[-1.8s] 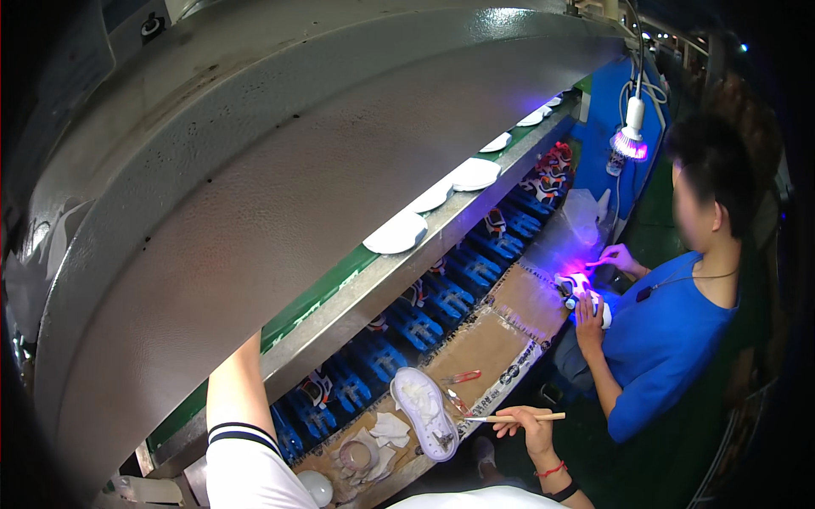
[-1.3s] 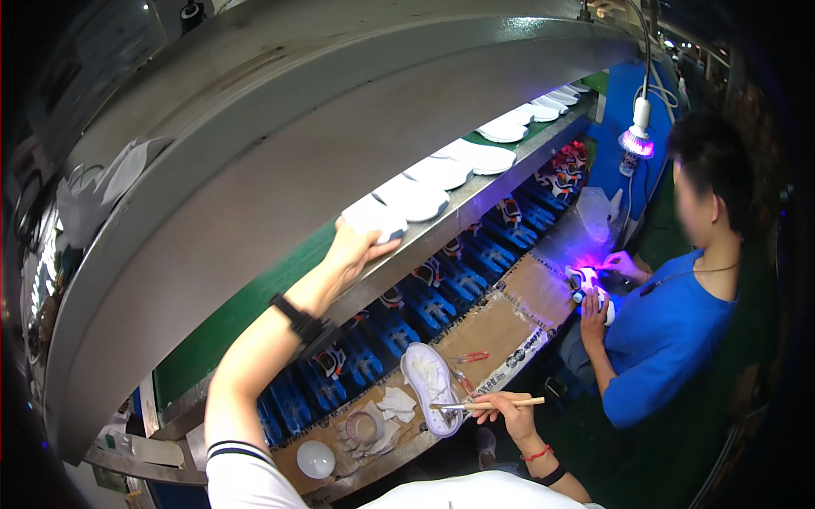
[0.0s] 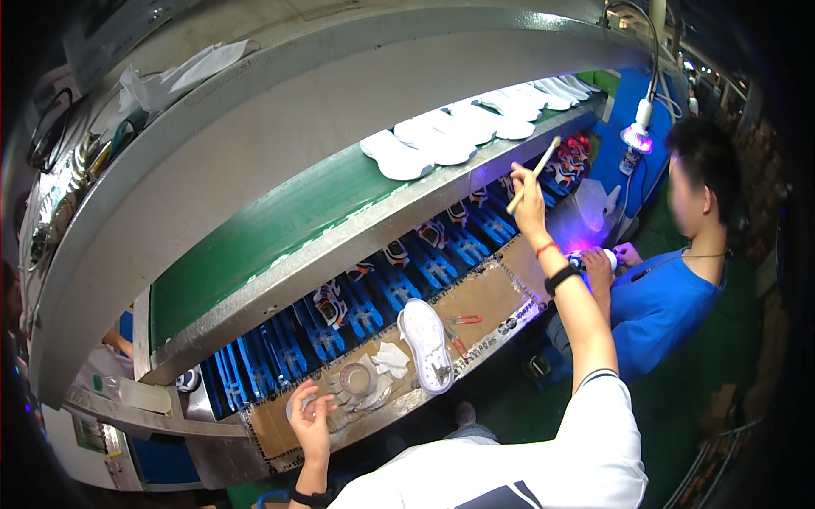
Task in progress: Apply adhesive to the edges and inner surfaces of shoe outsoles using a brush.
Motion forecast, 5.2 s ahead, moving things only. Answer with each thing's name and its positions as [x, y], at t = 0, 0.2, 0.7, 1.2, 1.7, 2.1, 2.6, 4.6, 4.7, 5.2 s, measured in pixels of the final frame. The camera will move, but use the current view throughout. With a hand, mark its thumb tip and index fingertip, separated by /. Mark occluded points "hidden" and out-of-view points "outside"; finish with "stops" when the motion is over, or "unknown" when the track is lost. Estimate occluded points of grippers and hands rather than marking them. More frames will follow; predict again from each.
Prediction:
wooden-handled glue brush: [534, 174] [529, 148] [523, 158] [438, 308] [437, 332] [437, 327] [434, 326] [412, 350] stops
left hand: [322, 400]/[317, 390] [307, 410]/[300, 401] [305, 424]/[296, 414] [322, 451]/[310, 444] [333, 497]/[332, 497] [344, 500]/[343, 498] [346, 502]/[347, 502] [352, 496]/[350, 493] [352, 497]/[349, 493] [346, 505]/[341, 503]
right hand: [515, 180]/[517, 170] [508, 154]/[514, 144] [502, 158]/[507, 150] [463, 302]/[438, 296] [451, 331]/[443, 329] [449, 331]/[444, 327] [448, 335]/[444, 329] [435, 370]/[430, 353] [437, 366]/[433, 351] [463, 329]/[464, 314]

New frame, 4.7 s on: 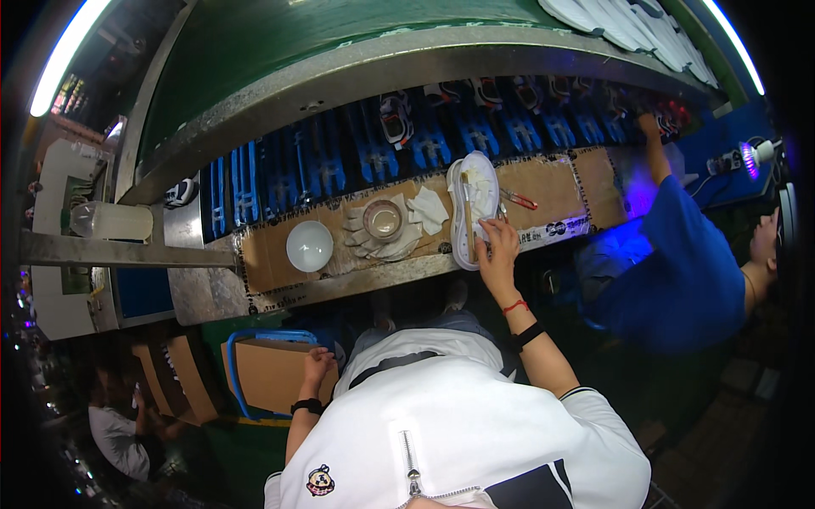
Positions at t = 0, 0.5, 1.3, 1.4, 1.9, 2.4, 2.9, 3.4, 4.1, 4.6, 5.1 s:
red-handled metal snips: [518, 200] [512, 197] [497, 178] [464, 190] [431, 213] [439, 205] [390, 203] [315, 241] stops
small white cloth scrap: [427, 210] [427, 210] [427, 210] [427, 210] [420, 202] [415, 208] [363, 204] [311, 252] stops
left hand: [327, 356]/[324, 350] [318, 364]/[314, 361] [332, 363]/[332, 362] [331, 361]/[330, 358] [331, 366]/[330, 363] [333, 362]/[333, 359] [333, 359]/[331, 356] [329, 380]/[328, 378] [313, 370]/[314, 368] [310, 366]/[314, 370] [286, 306]/[291, 319]
right hand: [480, 242]/[483, 223] [515, 212]/[522, 197] [504, 180]/[505, 180] [474, 188]/[477, 187] [434, 222]/[440, 214] [445, 208]/[455, 208] [395, 209]/[403, 206] [331, 240]/[334, 236] [329, 242]/[333, 238] [331, 244]/[339, 241] [330, 244]/[332, 244]

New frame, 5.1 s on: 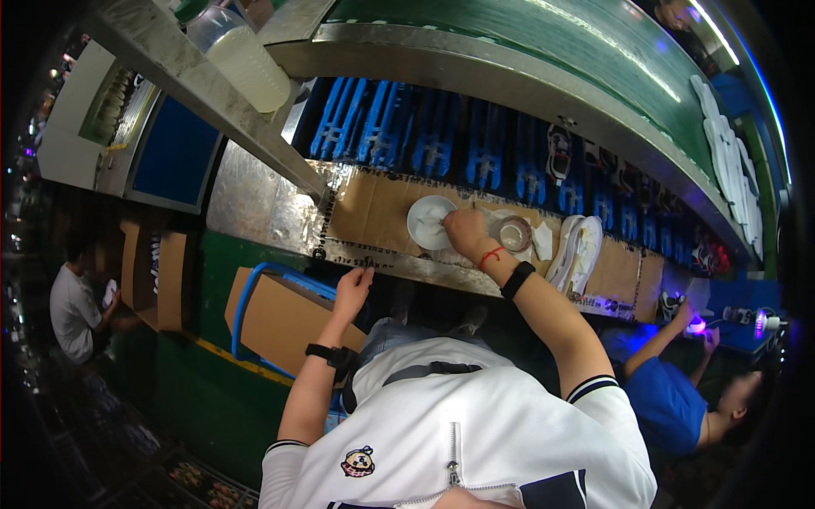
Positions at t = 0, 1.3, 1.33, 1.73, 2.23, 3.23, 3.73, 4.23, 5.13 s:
red-handled metal snips: [444, 223] hidden hidden [432, 212] [431, 211] [428, 210] [425, 216] [423, 223] [420, 206]
small white cloth scrap: [432, 224] [420, 227] [420, 226] [421, 213] [431, 223] [419, 213] [419, 218] [415, 224] [412, 212]
left hand: [370, 270]/[366, 284] [359, 289]/[356, 302] stops
right hand: [452, 233]/[452, 233] [430, 229]/[440, 228] [433, 230]/[443, 228] [442, 224]/[443, 222] [448, 226]/[448, 225] [432, 214]/[440, 216] [432, 222]/[438, 220] [428, 223]/[435, 223] [424, 211]/[432, 210]

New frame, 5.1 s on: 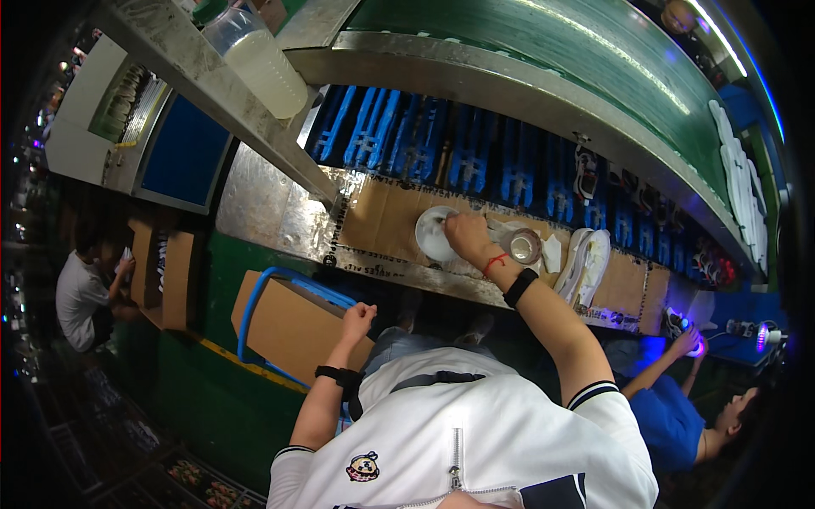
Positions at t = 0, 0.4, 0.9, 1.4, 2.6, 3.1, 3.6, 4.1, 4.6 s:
red-handled metal snips: [443, 221] [442, 225] [440, 216] [435, 224] [432, 235] [435, 237] [435, 224] [437, 220] [445, 216]
left hand: [375, 304]/[372, 316] [375, 305]/[372, 316] [385, 274]/[382, 285] [402, 235]/[397, 246] [412, 231]/[407, 233] [415, 228]/[411, 230] [416, 227]/[410, 229] [417, 225]/[410, 226] [413, 221]/[409, 224]
right hand: [447, 226]/[455, 226] [447, 233]/[455, 232] [454, 223]/[452, 220] [435, 227]/[449, 230] [431, 237]/[443, 239] [436, 242]/[448, 240] [438, 228]/[448, 233] [443, 230]/[446, 232] [445, 216]/[455, 223]

